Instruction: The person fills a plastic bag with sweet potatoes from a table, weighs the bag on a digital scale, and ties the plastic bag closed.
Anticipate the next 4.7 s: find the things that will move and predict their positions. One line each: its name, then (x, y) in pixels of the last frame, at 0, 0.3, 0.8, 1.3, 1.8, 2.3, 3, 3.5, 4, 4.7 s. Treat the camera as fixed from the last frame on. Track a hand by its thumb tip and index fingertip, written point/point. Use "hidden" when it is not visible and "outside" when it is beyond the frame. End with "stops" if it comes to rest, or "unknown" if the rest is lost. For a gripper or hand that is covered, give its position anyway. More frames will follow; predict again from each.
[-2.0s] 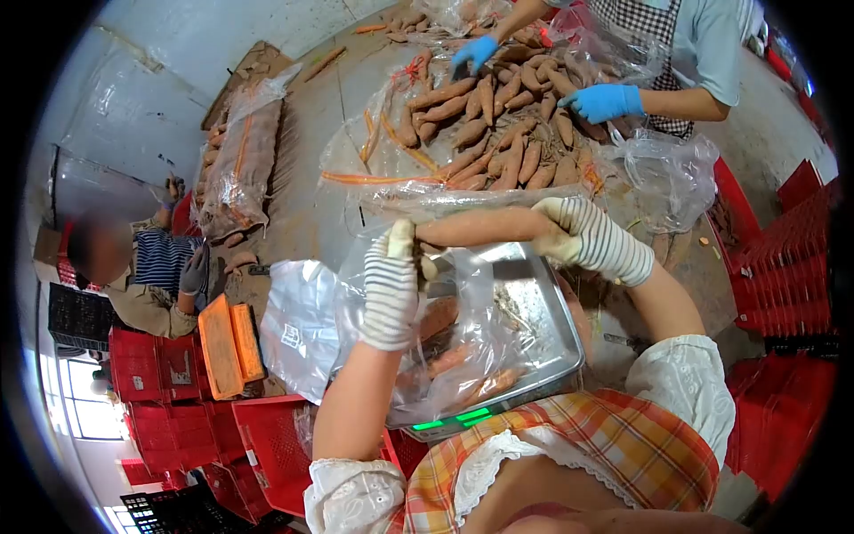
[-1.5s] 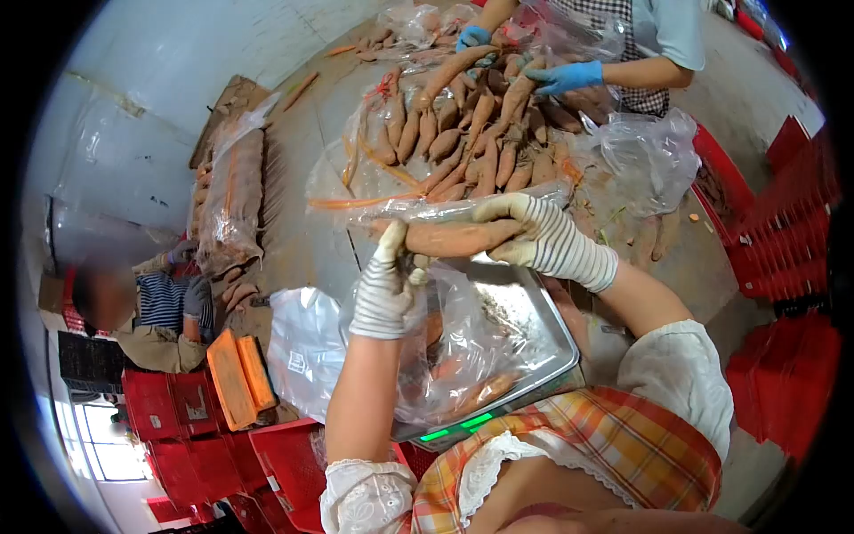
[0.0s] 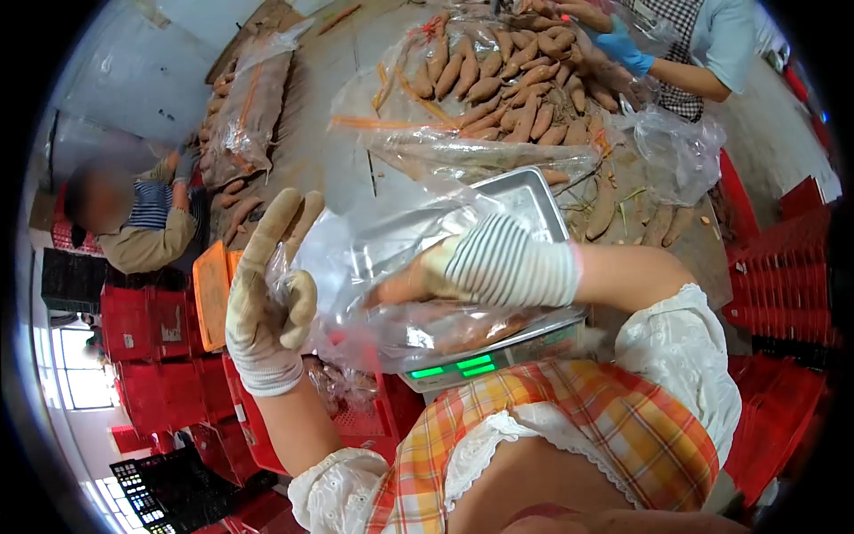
clear plastic bag: (400, 294) (449, 277) (448, 254) (450, 264) (474, 270) (484, 275) (482, 272) (482, 272) (482, 272) (427, 288)
long sweet potato: (407, 284) (430, 260) (430, 260) (430, 260) hidden hidden hidden hidden hidden hidden
long reddish sweet potato: (467, 69) (467, 69) (470, 61) (485, 78) (515, 162) (532, 155) (510, 156) (507, 145) (507, 147) (431, 256)
left hand: (242, 271)/(293, 200) (333, 219)/(360, 181) (409, 172)/(427, 169) (393, 176)/(410, 175) (437, 118)/(467, 140) (448, 119)/(472, 146) (449, 112)/(442, 129) (435, 117)/(450, 146) (432, 112)/(462, 149) (283, 259)/(323, 190)
right hand: (438, 295)/(420, 289) (467, 207)/(466, 202) (465, 95)/(463, 89) (520, 79)/(515, 75) (594, 156)/(577, 135) (583, 172)/(574, 142) (544, 189)/(548, 150) (570, 142)/(557, 134) (566, 151)/(556, 129) (482, 262)/(452, 225)

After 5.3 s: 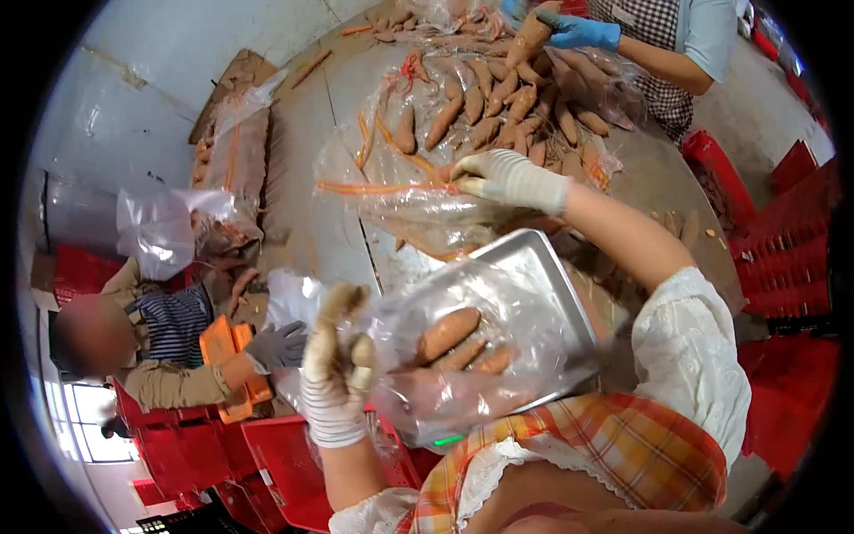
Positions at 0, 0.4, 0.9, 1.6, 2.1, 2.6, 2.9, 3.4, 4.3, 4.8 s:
clear plastic bag: (460, 354) (457, 333) (466, 334) (500, 365) (510, 366) (521, 371) (541, 371) (528, 381) (498, 393) (501, 386)
thick blemished sweet potato: (406, 129) (406, 129) (415, 128) (547, 177) (515, 261) (559, 276) (581, 286) (719, 290) hidden hidden
tapered sweet potato with pale nicks: (444, 120) (444, 120) (448, 111) (529, 176) (536, 224) (541, 275) (592, 286) (604, 326) (522, 336) (518, 345)
left hand: (320, 327)/(340, 291) (376, 277)/(394, 259) (387, 274)/(405, 257) (485, 279)/(506, 255) (449, 265)/(491, 234) (504, 282)/(520, 249) (569, 300)/(563, 255) (566, 318)/(565, 290) (479, 344)/(477, 283) (497, 372)/(482, 290)
right hand: (461, 189)/(458, 180) (411, 154)/(398, 141) (424, 157)/(415, 150) (604, 224)/(580, 206) (582, 289)/(560, 231) (611, 295)/(589, 233) (614, 294)/(606, 247) (762, 295)/(745, 262) (573, 334)/(573, 325) (670, 234)/(664, 224)

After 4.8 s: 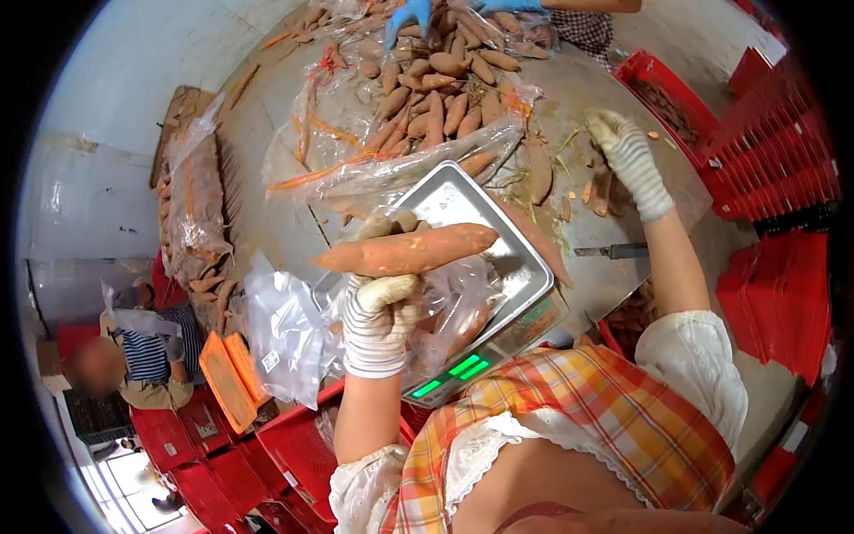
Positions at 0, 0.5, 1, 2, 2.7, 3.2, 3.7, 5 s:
clear plastic bag: (440, 314) (443, 302) (384, 308) (396, 283) (430, 280) (436, 296) (421, 299) (426, 274)
tapered sweet potato with pale nicks: (407, 250) (455, 220) (400, 278) (373, 239) stops
short plump sweet potato: hidden hidden hidden (479, 82) (483, 96) (438, 201) (423, 224) (386, 283)
left hand: (405, 286)/(381, 217) (385, 253)/(382, 219) (233, 348)/(218, 298) (312, 313)/(299, 236) (346, 256)/(362, 219) (417, 236)/(427, 216) (348, 277)/(325, 231) (353, 247)/(352, 209)
right hand: (583, 129)/(582, 125) (511, 224)/(493, 179) (446, 291)/(414, 253) (495, 91)/(492, 71) (509, 84)/(501, 95) (473, 210)/(455, 156) (461, 222)/(434, 194) (509, 101)/(503, 110)

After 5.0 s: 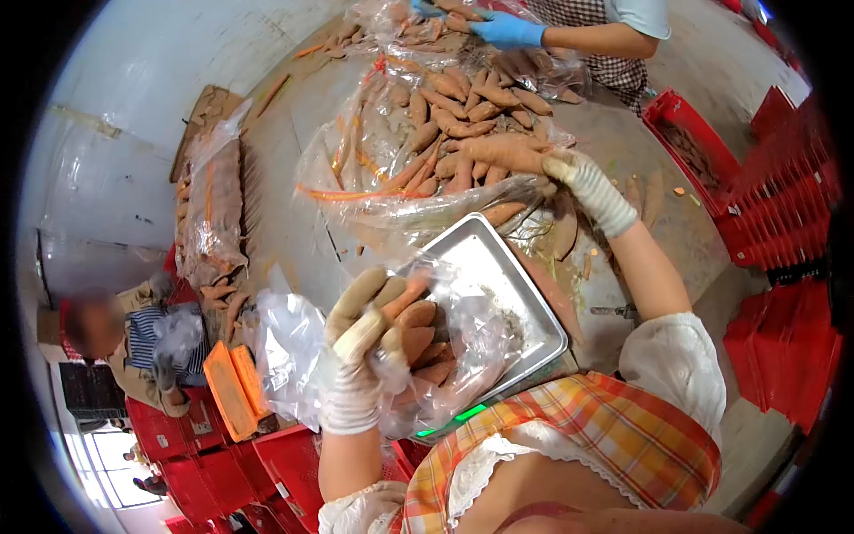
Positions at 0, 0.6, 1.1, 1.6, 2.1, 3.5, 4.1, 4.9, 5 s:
clear plastic bag: (447, 347) (454, 357) (458, 352) (454, 354) (419, 342) (264, 433) (289, 447) (374, 478) (398, 449)
knobbly curved sweet potato: (504, 152) (475, 247) (481, 252) (486, 279) (484, 261) (476, 337) (447, 340) (403, 369) (415, 356)
left hand: (379, 317)/(379, 273) (394, 261)/(411, 256) (399, 255)/(411, 241) (420, 272)/(424, 252) (293, 256)/(298, 234) (98, 470)/(71, 410) (118, 502)/(90, 445) (226, 502)/(169, 514) (231, 501)/(173, 493)
right hand: (543, 160)/(535, 165) (519, 274)/(512, 227) (518, 279)/(523, 236) (520, 307)/(522, 254) (518, 295)/(515, 239) (518, 342)/(514, 296) (474, 349)/(439, 314) (425, 392)/(409, 368) (434, 373)/(412, 355)

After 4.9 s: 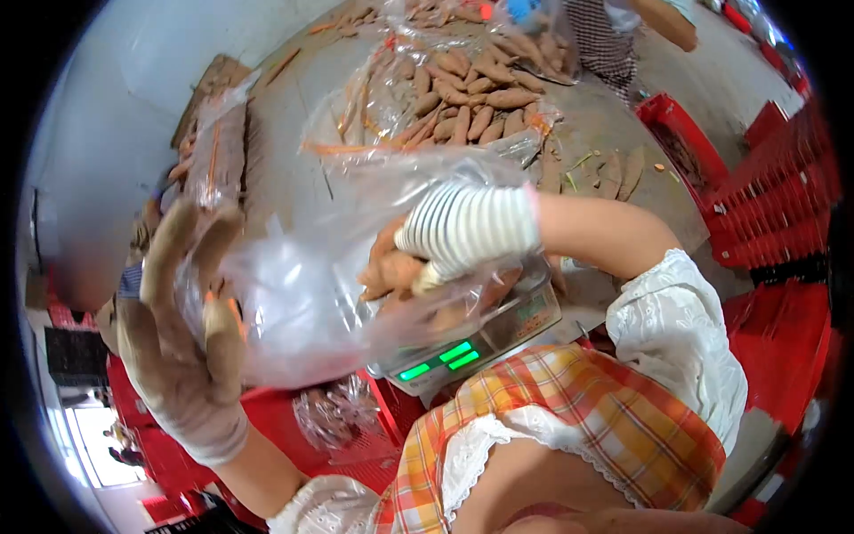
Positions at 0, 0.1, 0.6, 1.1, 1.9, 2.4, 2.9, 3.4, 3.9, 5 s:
clear plastic bag: (374, 280) (399, 267) (447, 218) (447, 228) (420, 272) (422, 276) (383, 277) (406, 217) (420, 228) (440, 210)
knobbly curved sweet potato: (398, 271) (408, 269) (440, 263) (440, 263) (440, 263) (440, 263) (440, 263) (440, 263) (440, 263) hidden
club-shaped sweet potato: hidden hidden (498, 97) (458, 83) (400, 168) (393, 199) (345, 262) (368, 235) stops
long bumpy sweet potato: hidden hidden hidden hidden hidden hidden hidden (448, 92) (447, 104) (409, 238)
left hand: (199, 323)/(132, 275) (204, 329)/(148, 269) (299, 202)/(318, 180) (369, 180)/(375, 169) (404, 218)/(418, 243) (401, 235)/(403, 231) (205, 227)/(225, 187) (257, 210)/(264, 177) (356, 170)/(354, 155) (295, 231)/(289, 179)
right hand: (418, 283)/(404, 262) (427, 275)/(406, 260) (505, 98)/(500, 90) (472, 85)/(452, 63) (407, 140)/(386, 138) (402, 168)/(388, 180) (371, 262)/(338, 246) (452, 103)/(451, 87) (504, 84)/(478, 100) (461, 119)/(456, 112)

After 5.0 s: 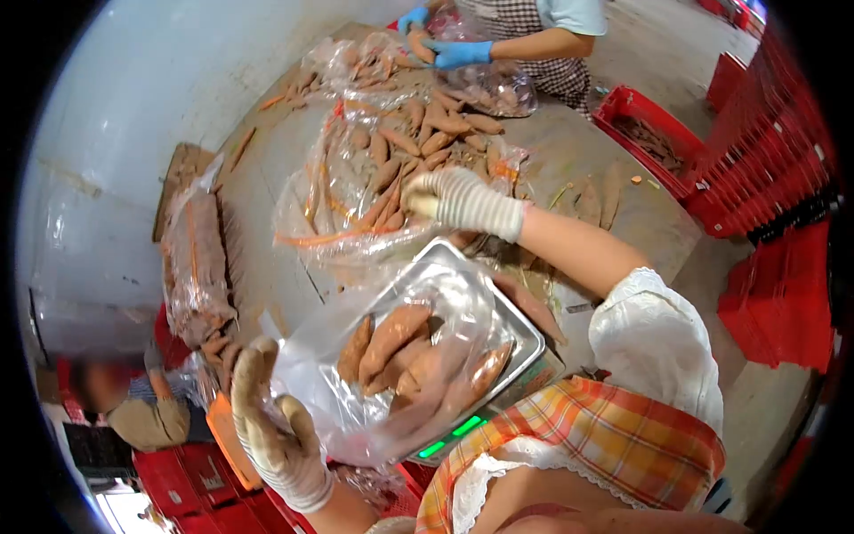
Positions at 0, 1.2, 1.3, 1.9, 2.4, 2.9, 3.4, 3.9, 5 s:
clear plastic bag: (407, 360) (460, 336) (455, 343) (468, 360) (445, 333) (436, 326) (454, 334) (449, 332) (429, 325)
long pointed sweet potato: hidden hidden hidden hidden hidden (466, 128) (454, 204) (384, 308) (385, 329)
left hand: (280, 403)/(255, 382) (364, 314)/(356, 284) (365, 325)/(355, 293) (393, 363)/(384, 318) (377, 331)/(373, 306) (391, 319)/(387, 294) (401, 296)/(403, 276) (349, 296)/(374, 294) (371, 324)/(382, 312)
right hand: (419, 207)/(413, 196) (455, 158)/(457, 154) (461, 154)/(460, 154) (493, 145)/(499, 142) (454, 151)/(455, 143) (472, 141)/(479, 133) (511, 181)/(479, 188) (461, 135)/(468, 120) (414, 196)/(404, 187)

